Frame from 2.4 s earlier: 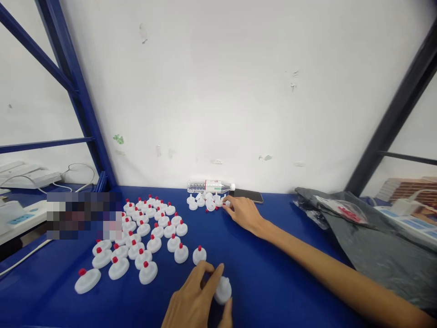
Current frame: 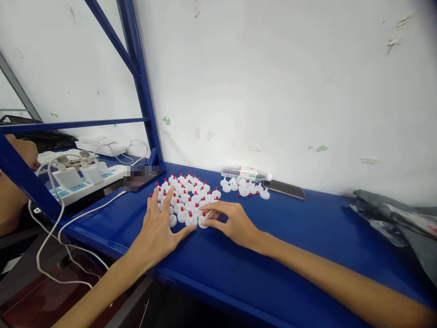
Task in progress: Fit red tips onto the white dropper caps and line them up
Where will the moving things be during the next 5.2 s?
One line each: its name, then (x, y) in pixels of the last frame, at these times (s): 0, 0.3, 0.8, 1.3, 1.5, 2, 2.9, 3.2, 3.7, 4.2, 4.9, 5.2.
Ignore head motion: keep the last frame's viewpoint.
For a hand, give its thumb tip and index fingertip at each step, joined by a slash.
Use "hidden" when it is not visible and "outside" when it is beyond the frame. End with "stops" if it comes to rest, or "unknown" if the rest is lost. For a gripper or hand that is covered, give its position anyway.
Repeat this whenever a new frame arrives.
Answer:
white dropper cap: hidden hidden (226, 186) (227, 230) (222, 238) (229, 237) (230, 236) (228, 235) (228, 235) (222, 218) stops
white dropper cap: hidden hidden hidden hidden hidden hidden hidden (266, 194) (266, 194) (266, 194) (266, 194) (242, 232)
left hand: (193, 221)/(174, 188) (192, 224)/(173, 190) (160, 182)/(174, 184) (237, 234)/(235, 224) (232, 245)/(232, 233) (232, 245)/(235, 226) (234, 242)/(234, 212) (232, 240)/(235, 218) (247, 263)/(255, 262) (236, 244)/(242, 233) (246, 259)/(256, 235) (244, 255)/(258, 235)
right hand: (202, 225)/(199, 213) (233, 184)/(229, 184) (226, 184)/(226, 186) (233, 204)/(230, 207) (239, 193)/(235, 190) (241, 197)/(243, 200) (231, 230)/(230, 227) (227, 237)/(228, 234) (265, 181)/(267, 183) (249, 206)/(255, 211) (260, 201)/(262, 203) (244, 228)/(248, 228)

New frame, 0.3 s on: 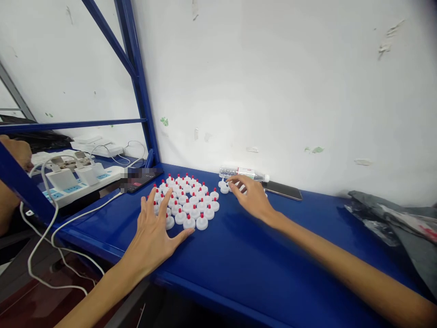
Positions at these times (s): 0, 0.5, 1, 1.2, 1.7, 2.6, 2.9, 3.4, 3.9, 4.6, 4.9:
white dropper cap: hidden (224, 188) (225, 231) (219, 240) (227, 238) (227, 238) (225, 237) (225, 236) (220, 219) stops
white dropper cap: hidden hidden hidden hidden hidden hidden (263, 196) (263, 196) (263, 196) (263, 196) (239, 234)
left hand: (189, 226)/(171, 192) (158, 184)/(171, 186) (234, 235)/(232, 225) (229, 247)/(229, 234) (229, 246)/(232, 228) (231, 244)/(231, 214) (229, 242)/(232, 220) (244, 264)/(252, 263) (234, 246)/(240, 234) (243, 261)/(253, 237) (241, 257)/(255, 236)
right hand: (231, 185)/(226, 185) (224, 186)/(224, 187) (230, 205)/(228, 209) (237, 195)/(233, 192) (239, 198)/(240, 202) (229, 232)/(227, 229) (224, 239)/(225, 235) (263, 183)/(264, 185) (247, 207)/(252, 212) (257, 202)/(259, 204) (241, 229)/(245, 229)

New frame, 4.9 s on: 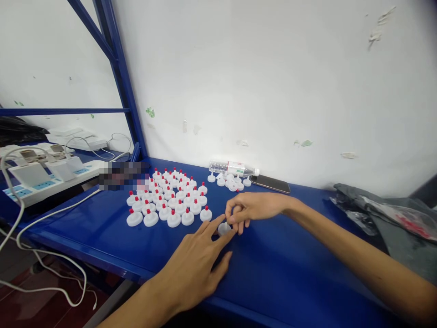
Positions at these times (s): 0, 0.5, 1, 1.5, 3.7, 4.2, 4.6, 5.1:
white dropper cap: (225, 229) (223, 232) (221, 228) (219, 229) (221, 203) stops
white dropper cap: hidden hidden hidden hidden (234, 183) (221, 222) (223, 238) (223, 237)
small red tip: (238, 193) (224, 201) (220, 217) (219, 226) (222, 197) stops
left hand: (226, 252)/(240, 231) (218, 238)/(232, 232) stops
right hand: (226, 224)/(231, 224) (219, 202)/(230, 213) (222, 217)/(221, 216) (220, 231)/(219, 228) (232, 184)/(236, 181) (229, 198)/(224, 192) (237, 192)/(238, 192) (226, 215)/(229, 219)

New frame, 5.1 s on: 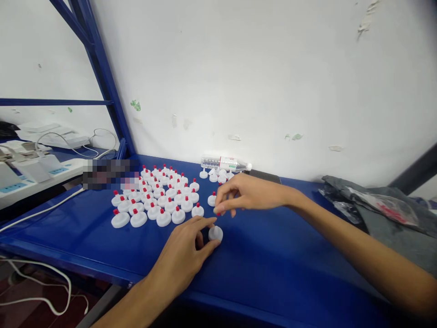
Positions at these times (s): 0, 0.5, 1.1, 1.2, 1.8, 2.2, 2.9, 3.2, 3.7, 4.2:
white dropper cap: (215, 234) (215, 233) (207, 212) stops
white dropper cap: hidden hidden hidden hidden (225, 222) (217, 236) (216, 232) (215, 232) (215, 233) (195, 234)
left hand: (219, 237)/(220, 224) (217, 236)/(214, 224) (220, 240)/(215, 255) (220, 240)/(215, 255) (224, 240)/(219, 215) (218, 241)/(221, 230) (215, 237)/(220, 224) (214, 238)/(220, 226) (214, 237)/(217, 231) (223, 274)/(230, 266)
right hand: (217, 213)/(220, 216) (213, 225)/(217, 228) (233, 167)/(231, 170) (240, 168)/(238, 167) (226, 219)/(226, 218) (225, 181)/(220, 180) (225, 190)/(226, 191) (221, 224)/(221, 225) (214, 232)/(216, 235) (196, 221)/(194, 215)

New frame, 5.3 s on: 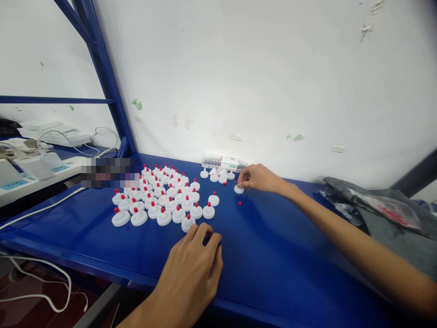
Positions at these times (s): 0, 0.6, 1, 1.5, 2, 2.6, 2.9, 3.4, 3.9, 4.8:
white dropper cap: (239, 189) (230, 204) (230, 204) (230, 242) (232, 245) (230, 250) (227, 244) (217, 196) stops
white dropper cap: hidden hidden hidden hidden hidden hidden hidden hidden (226, 181) (224, 243)
small red tip: (240, 203) hidden hidden hidden (231, 210) (231, 243) (229, 237) (223, 209) (219, 190) (219, 190)
left hand: (214, 245)/(221, 247) (214, 246)/(222, 245) (215, 245)/(222, 244) (226, 254)/(230, 235) (218, 240)/(222, 232) (230, 257)/(234, 248) (227, 253)/(228, 241) (219, 247)/(225, 233) (219, 248)/(226, 235) (225, 251)/(228, 237)
right hand: (239, 188)/(241, 188) (252, 211)/(252, 206) (236, 197)/(240, 199) (230, 225)/(230, 222) (236, 221)/(231, 214) (232, 257)/(233, 249) (229, 246)/(232, 240) (219, 197)/(217, 189) (229, 181)/(225, 178) (232, 189)/(233, 192)

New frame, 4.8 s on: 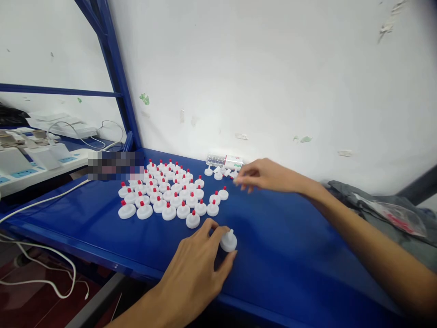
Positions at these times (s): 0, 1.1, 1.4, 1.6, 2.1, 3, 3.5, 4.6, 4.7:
white dropper cap: (228, 241) (225, 239) (226, 238) (226, 239) (231, 211) (226, 208) stops
white dropper cap: hidden (235, 174) (235, 174) (235, 174) (235, 174) (237, 177) (229, 250) (226, 244) (226, 244)
small red tip: hidden (229, 219) (225, 231) (225, 231) (230, 205) (228, 201) stops
left hand: (229, 248)/(232, 234) (226, 243)/(225, 206) (227, 243)/(223, 202) (225, 244)/(222, 204) (222, 243)/(224, 239) (222, 243)/(229, 235) (234, 253)/(232, 223) (229, 251)/(237, 224) (228, 251)/(235, 222)
right hand: (238, 187)/(239, 190) (232, 218)/(233, 223) (227, 235)/(229, 239) (225, 238)/(231, 240) (226, 209)/(235, 208) (242, 176)/(239, 173) (237, 193)/(239, 198) (240, 178)/(238, 181) (239, 175)/(240, 180)

